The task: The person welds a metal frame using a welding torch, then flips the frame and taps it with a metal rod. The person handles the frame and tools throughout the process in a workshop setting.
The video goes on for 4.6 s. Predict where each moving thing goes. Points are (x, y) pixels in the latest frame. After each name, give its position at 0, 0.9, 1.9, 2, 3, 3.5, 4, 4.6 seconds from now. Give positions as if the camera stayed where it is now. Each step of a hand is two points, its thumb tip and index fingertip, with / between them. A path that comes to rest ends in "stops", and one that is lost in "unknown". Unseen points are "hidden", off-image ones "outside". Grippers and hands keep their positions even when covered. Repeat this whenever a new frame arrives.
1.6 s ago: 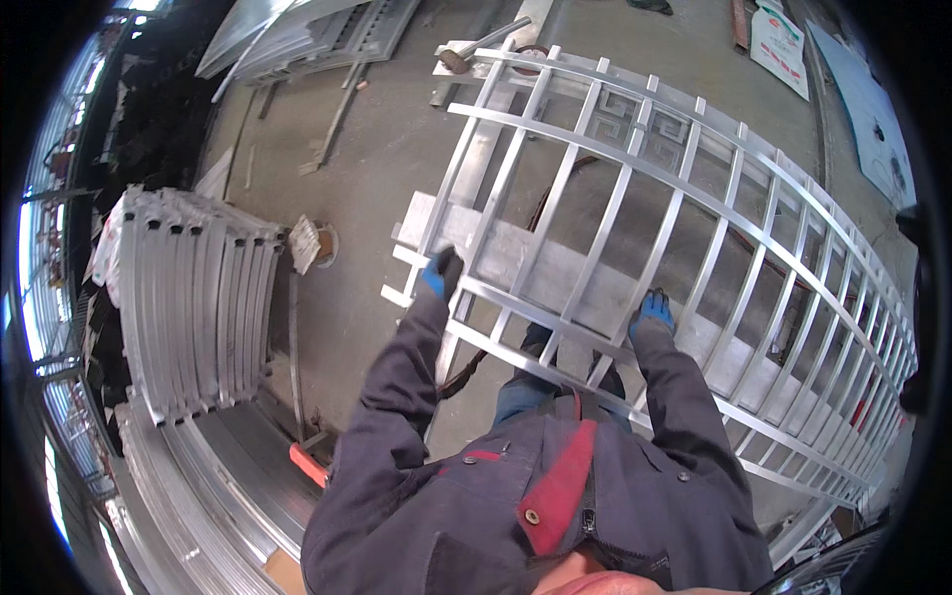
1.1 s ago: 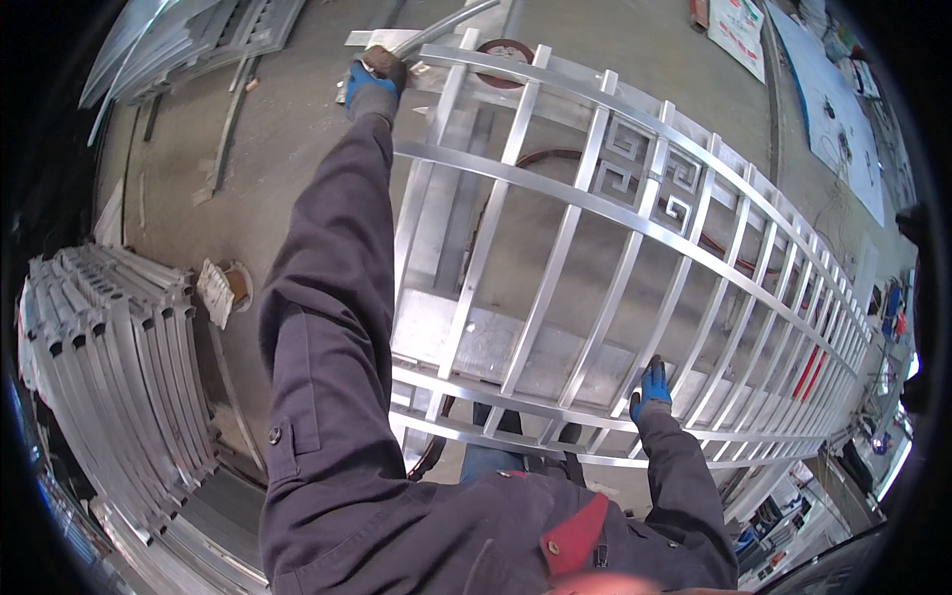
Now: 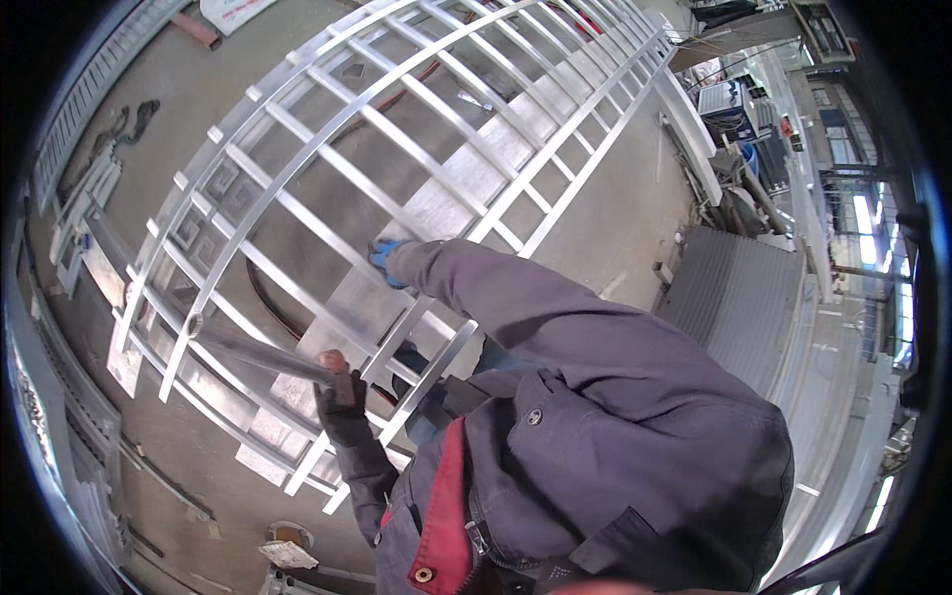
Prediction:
hammer with metal tube handle: (286, 361) (698, 231) (718, 104) (716, 94) (672, 99) (641, 104) (636, 101) (629, 102)
silver metal fence frame: (416, 164) (416, 164) (416, 164) (416, 164) (416, 164) (460, 121) stops
left hand: (326, 394)/(320, 366) (631, 226)/(615, 207) (594, 134)/(595, 137) (599, 131)/(597, 137) (585, 198)/(572, 190) (558, 172)/(561, 170) (567, 165)/(572, 164) (573, 159)/(576, 160)
right hand: (386, 274)/(371, 254) (685, 247)/(679, 236) (705, 127)/(700, 137) (707, 116)/(701, 125) (677, 112)/(665, 107) (655, 116)/(649, 120) (653, 105)/(639, 102) (647, 105)/(637, 108)

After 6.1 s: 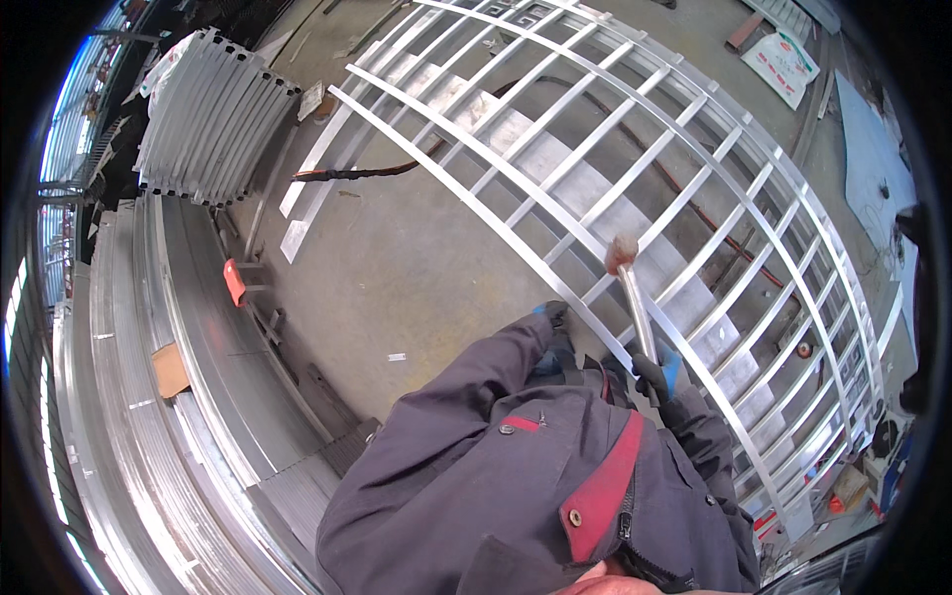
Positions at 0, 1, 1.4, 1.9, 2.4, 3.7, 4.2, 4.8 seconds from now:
hammer with metal tube handle: (632, 297) (429, 133) (396, 119) (390, 116) (391, 118) (386, 96) (353, 90) (346, 85)
silver metal fence frame: (647, 186) (647, 186) (647, 186) (536, 111) (527, 106) (519, 92) (505, 76) (479, 61)
left hand: (564, 303)/(564, 306) (389, 218)/(400, 224) (360, 162)/(373, 167) (386, 130)/(399, 133) (387, 129)/(397, 134) (391, 124)/(402, 131) (397, 133)/(407, 138) (401, 129)/(411, 134)
right hand: (636, 358)/(633, 346) (423, 159)/(435, 164) (394, 139)/(413, 139) (377, 132)/(397, 136) (383, 131)/(400, 135) (375, 112)/(392, 122) (347, 101)/(365, 104) (342, 95)/(359, 96)

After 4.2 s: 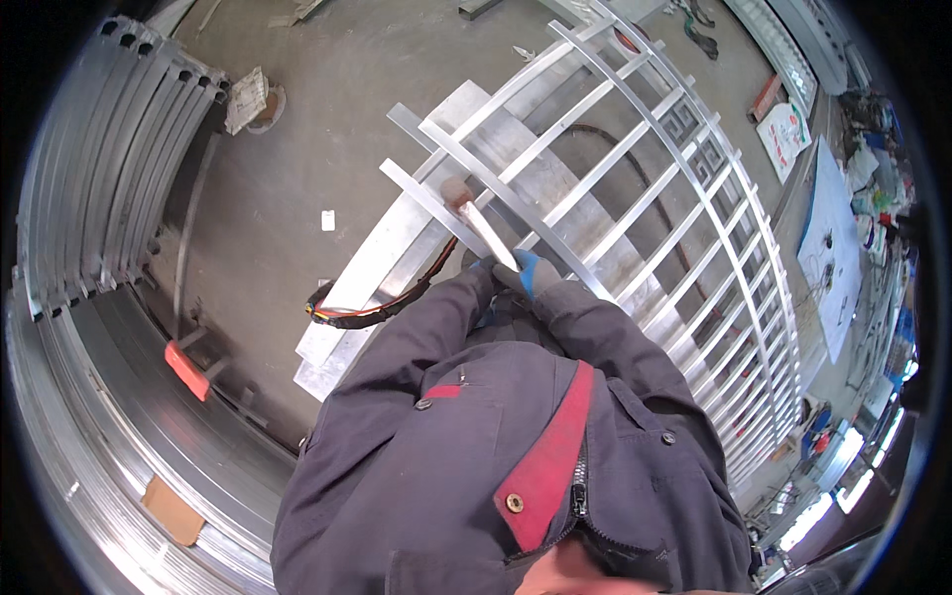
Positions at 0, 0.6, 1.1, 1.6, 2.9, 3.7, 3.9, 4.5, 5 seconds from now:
hammer with metal tube handle: (478, 222) (448, 195) (443, 169) (437, 169) (517, 245) (546, 293) (541, 290) (603, 296) (590, 261)
silver metal fence frame: (677, 260) (661, 226) (662, 224) (668, 228) (681, 277) (673, 316) (672, 310) (694, 285) (678, 259)
left hand: (493, 255)/(502, 259) (502, 254)/(511, 258) (499, 252)/(508, 256) (499, 257)/(508, 262) (496, 259)/(502, 264) (495, 251)/(499, 259) (490, 252)/(492, 256) (499, 252)/(501, 259) (466, 225)/(466, 228)
right hand: (495, 269)/(505, 261) (469, 241)/(482, 230) (453, 208)/(466, 206) (448, 209)/(463, 206) (537, 303)/(546, 290) (550, 334)/(558, 324) (545, 336)/(548, 328) (598, 352)/(594, 345) (594, 309)/(600, 294)

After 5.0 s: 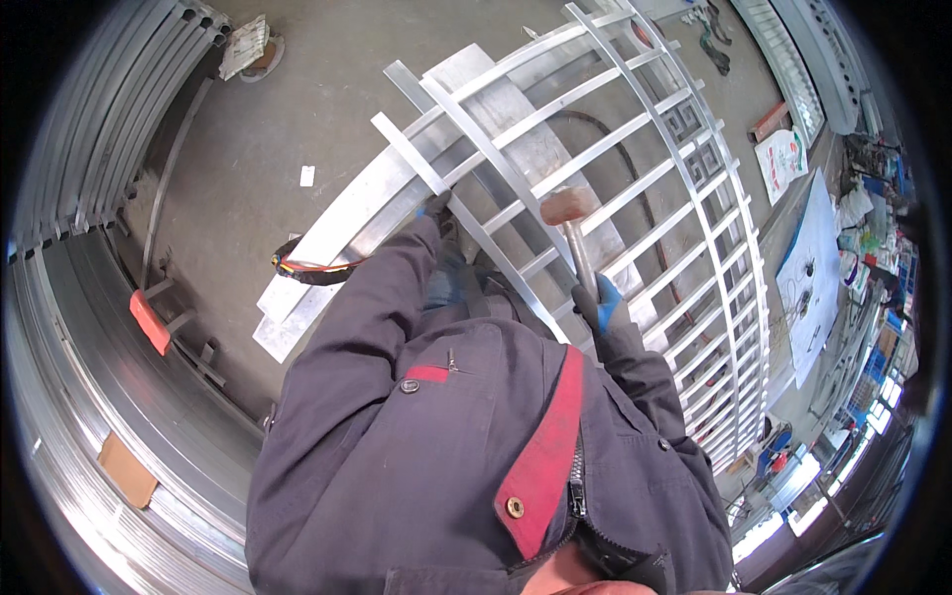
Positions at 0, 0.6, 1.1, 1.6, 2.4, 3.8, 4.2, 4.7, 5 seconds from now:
hammer with metal tube handle: (574, 238) (481, 180) (473, 176) (465, 189) (478, 198) (514, 450) (536, 488) (545, 510) (552, 521)
silver metal fence frame: (662, 253) (651, 218) (640, 207) (642, 211) (655, 248) (676, 305) stops
left hand: (449, 190)/(448, 194) (422, 157)/(443, 172) (416, 159)/(439, 172) (415, 158)/(438, 175) (406, 154)/(430, 166) outside outside outside outside
right hand: (573, 288)/(581, 274) (501, 223)/(519, 199) (490, 215)/(509, 190) (490, 225)/(499, 200) (505, 243)/(515, 215) (515, 449)/(516, 442) (514, 490)/(513, 483) (537, 510)/(530, 502) (549, 523)/(544, 515)

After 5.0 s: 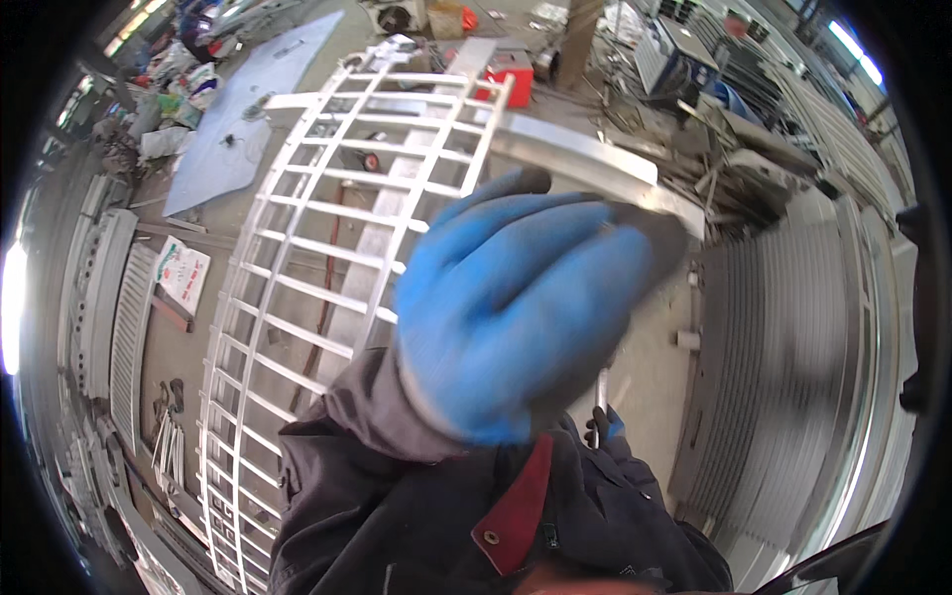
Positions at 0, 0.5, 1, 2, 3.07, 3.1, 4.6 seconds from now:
hammer with metal tube handle: (601, 390) (622, 221) (603, 128) (521, 72) (505, 79) (505, 80) (483, 105)
silver metal fence frame: (327, 268) (327, 268) (327, 268) (327, 268) (362, 234) (363, 235) (365, 255)
left hand: (570, 326)/(594, 257) (508, 248)/(501, 240) (495, 172)/(497, 178) (458, 231)/(468, 224) (464, 230)/(474, 227) (464, 231)/(474, 227) (470, 224)/(478, 223)
right hand: (597, 411)/(595, 410) (618, 228)/(616, 236) (601, 128)/(595, 136) (520, 76)/(523, 81) (498, 78)/(503, 85) (498, 80)/(502, 86) (487, 106)/(500, 112)

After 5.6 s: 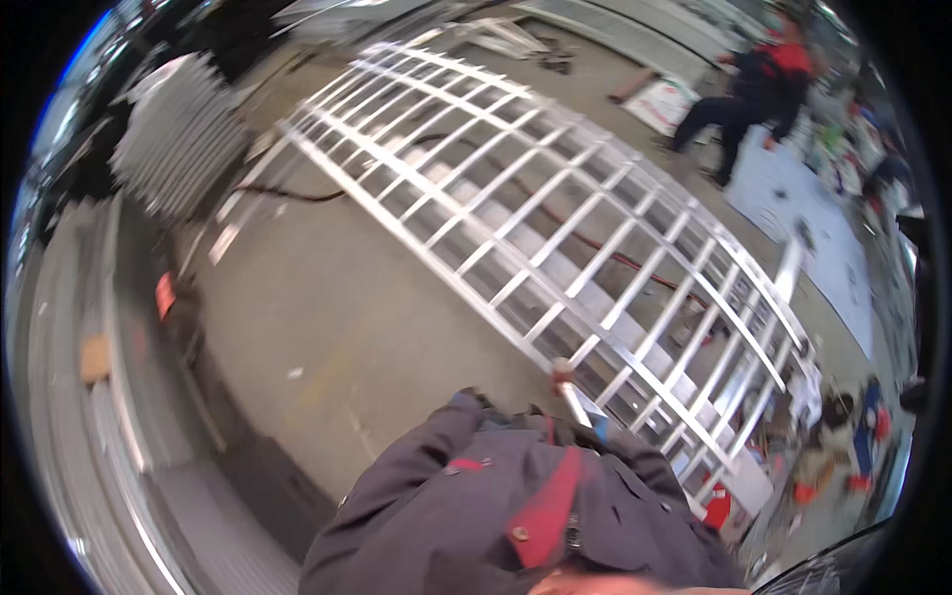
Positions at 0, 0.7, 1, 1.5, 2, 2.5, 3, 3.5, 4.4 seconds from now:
hammer with metal tube handle: (571, 396) (425, 286) (361, 221) (342, 169) (318, 132) (308, 120) (309, 132) (319, 127) (314, 137)
silver metal fence frame: (558, 223) (558, 223) (558, 223) (558, 223) (558, 223) (558, 223) (398, 126) (399, 130) (405, 155)
left hand: (485, 397)/(489, 401) (403, 390)/(406, 392) (377, 351)/(384, 356) (293, 301)/(299, 307) (295, 200)/(300, 207) (293, 161)/(301, 168) (306, 152)/(315, 163) stops
right hand: (576, 431)/(576, 430) (429, 302)/(442, 311) (362, 232)/(374, 240) (334, 174)/(343, 184) (313, 134)/(316, 145) (297, 128)/(310, 133) (306, 136)/(319, 133) (318, 133)/(329, 126) (294, 145)/(311, 149)

